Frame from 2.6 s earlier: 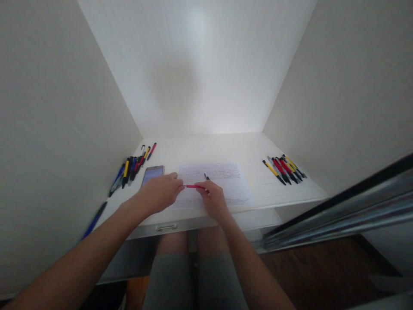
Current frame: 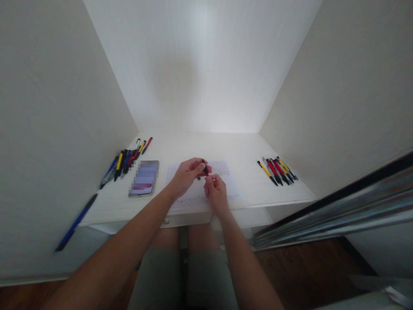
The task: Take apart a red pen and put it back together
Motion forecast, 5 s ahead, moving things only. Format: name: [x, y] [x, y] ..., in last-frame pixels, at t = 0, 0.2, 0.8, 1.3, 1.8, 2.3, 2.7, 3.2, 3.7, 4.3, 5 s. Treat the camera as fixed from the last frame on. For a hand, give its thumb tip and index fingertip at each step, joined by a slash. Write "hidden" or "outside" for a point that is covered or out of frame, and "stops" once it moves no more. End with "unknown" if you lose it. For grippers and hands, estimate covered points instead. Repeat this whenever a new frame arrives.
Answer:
red pen barrel: [208, 177] [207, 180] [210, 180] [209, 179] [210, 180] [215, 179] [215, 175] [211, 177] [221, 179] [246, 164] [242, 170]
black pen grip and tip: [205, 166] [207, 168] [208, 169] [207, 169] [209, 169] [229, 169] [232, 177] [226, 182] [235, 168] [231, 165] [229, 174]
black pen clip cap: hidden hidden hidden hidden hidden [198, 176] [197, 175] [197, 173] [196, 179] [206, 179] [214, 179]
left hand: [209, 166]/[208, 167] [211, 166]/[210, 168] [212, 167]/[211, 169] [212, 167]/[210, 170] [211, 167]/[212, 171] [197, 177]/[201, 175] [195, 173]/[195, 175] [197, 172]/[196, 174] [194, 179]/[193, 178] [200, 187]/[192, 197] [222, 177]/[212, 179]
right hand: [207, 176]/[206, 183] [209, 175]/[205, 186] [210, 174]/[206, 183] [209, 175]/[205, 182] [209, 177]/[205, 187] [219, 172]/[214, 176] [216, 172]/[213, 174] [207, 177]/[206, 175] [223, 173]/[231, 165] [237, 157]/[229, 163] [227, 173]/[227, 177]

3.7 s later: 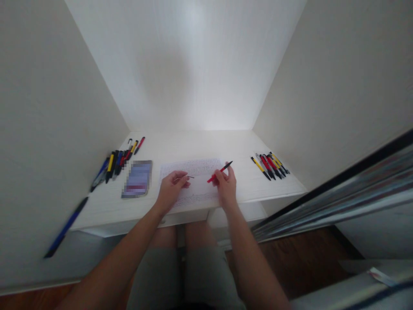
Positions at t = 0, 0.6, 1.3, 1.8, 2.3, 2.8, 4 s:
red pen barrel: [216, 176] [239, 160] [235, 166] stops
black pen clip cap: [190, 177] [200, 176] [209, 176] [210, 179] stops
left hand: [188, 177]/[188, 176] [194, 185]/[186, 195] [217, 174]/[207, 176] [217, 175]/[214, 170] stops
right hand: [217, 170]/[225, 162] [230, 153]/[222, 160] [221, 170]/[221, 174] stops

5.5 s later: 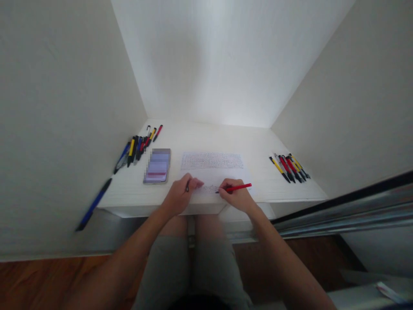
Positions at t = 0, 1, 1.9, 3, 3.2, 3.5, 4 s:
red pen barrel: [239, 187] [257, 197] [235, 285] [214, 300] [232, 263] [277, 180] [277, 166]
black pen grip and tip: [223, 190] [233, 195] hidden hidden hidden hidden hidden
black pen clip cap: [187, 187] [181, 191] [228, 281] [203, 292] hidden hidden hidden
left hand: [197, 179]/[199, 186] [183, 184]/[183, 192] [231, 275]/[226, 286] [217, 293]/[208, 288] [200, 279]/[198, 264] [133, 263]/[139, 251] [119, 253]/[127, 252]
right hand: [220, 190]/[220, 194] [242, 186]/[233, 196] [238, 286]/[228, 282] [215, 303]/outside [239, 268]/[230, 267] [283, 186]/[281, 182] [280, 171]/[282, 172]

